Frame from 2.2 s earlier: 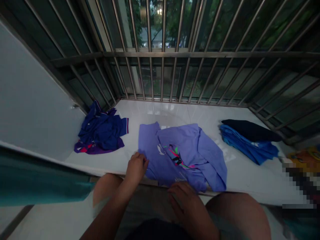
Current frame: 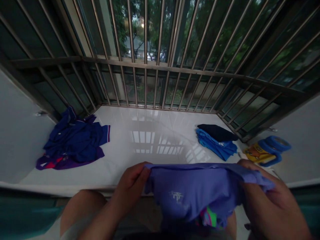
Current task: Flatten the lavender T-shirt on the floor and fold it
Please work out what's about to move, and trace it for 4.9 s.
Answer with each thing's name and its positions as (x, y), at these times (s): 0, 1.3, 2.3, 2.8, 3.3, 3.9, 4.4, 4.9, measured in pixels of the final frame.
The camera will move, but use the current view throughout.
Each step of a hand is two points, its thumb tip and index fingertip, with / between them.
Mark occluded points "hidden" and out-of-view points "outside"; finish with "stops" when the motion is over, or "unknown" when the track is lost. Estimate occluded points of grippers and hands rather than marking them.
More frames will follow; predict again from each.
lavender T-shirt: (200, 197) (156, 193) (149, 191) (155, 196) (159, 192) (159, 191) (148, 205) (150, 174)
left hand: (151, 166)/(156, 176) (119, 176)/(119, 180) (131, 187)/(127, 190) (118, 181)/(121, 183) (124, 166)/(130, 163) (118, 162)/(122, 163) unknown
right hand: (229, 170)/(232, 183) (190, 178)/(186, 180) (174, 188)/(166, 183) (192, 186)/(186, 185) (194, 187)/(187, 191) (198, 184)/(196, 195) (207, 201)/(196, 187) (205, 147)/(207, 150)

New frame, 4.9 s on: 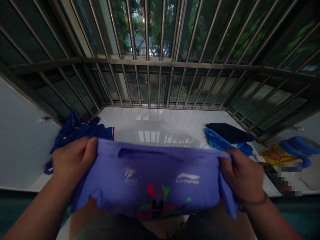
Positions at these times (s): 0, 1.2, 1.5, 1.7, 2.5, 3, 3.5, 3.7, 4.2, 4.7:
lavender T-shirt: (156, 187) (159, 161) (158, 166) (156, 165) (158, 164) (156, 164) stops
left hand: (102, 132)/(95, 145) (124, 186)/(128, 172) (123, 187)/(127, 177) (151, 164)/(153, 157) (175, 138)/(176, 132) (171, 134)/(174, 132) (167, 134)/(171, 131) (167, 135)/(172, 132) (167, 131)/(170, 128) (167, 129)/(169, 131)
right hand: (218, 153)/(220, 156) (189, 179)/(190, 166) (195, 168)/(194, 161) (195, 151)/(195, 148) (198, 131)/(197, 134) (184, 169)/(183, 159) (181, 167)/(180, 167) (181, 169)/(180, 168) (184, 172)/(181, 171) (181, 173)/(181, 175)

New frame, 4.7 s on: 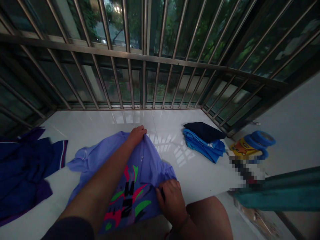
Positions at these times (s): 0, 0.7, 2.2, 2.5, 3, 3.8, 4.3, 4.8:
lavender T-shirt: (127, 180) (122, 184) (127, 184) (128, 183) (128, 181) (128, 182) (125, 186) (129, 184)
left hand: (144, 134)/(146, 135) (144, 175)/(141, 177) (137, 175)/(139, 172) (124, 166)/(129, 161) (72, 158)/(70, 163) (66, 149)/(67, 152) (98, 178)/(98, 167) (85, 185)/(90, 173)
right hand: (159, 188)/(159, 189) (161, 185)/(160, 186) (175, 175)/(168, 170) (156, 187)/(153, 173) stops

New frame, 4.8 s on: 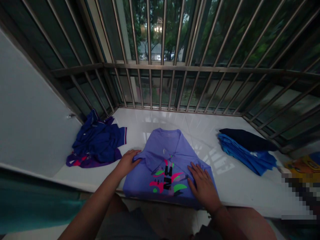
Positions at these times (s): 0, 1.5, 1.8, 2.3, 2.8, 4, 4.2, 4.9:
left hand: (139, 159)/(141, 152) (161, 159)/(161, 156) (153, 149)/(154, 150) (159, 163)/(161, 159) (135, 161)/(140, 158) (142, 168)/(143, 156) (140, 165)/(141, 165) (141, 166)/(142, 161)
right hand: (189, 178)/(187, 167) (160, 130)/(160, 128) (161, 130)/(160, 129) (163, 130)/(161, 128) (163, 130)/(160, 128) (159, 153)/(159, 145) (163, 158)/(160, 155) (164, 156)/(164, 155)

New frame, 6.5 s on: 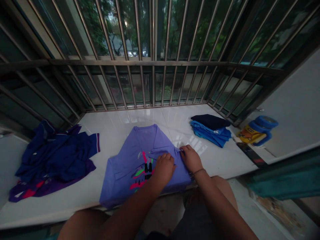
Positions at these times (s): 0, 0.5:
left hand: (175, 165)/(173, 162) (180, 166)/(178, 167)

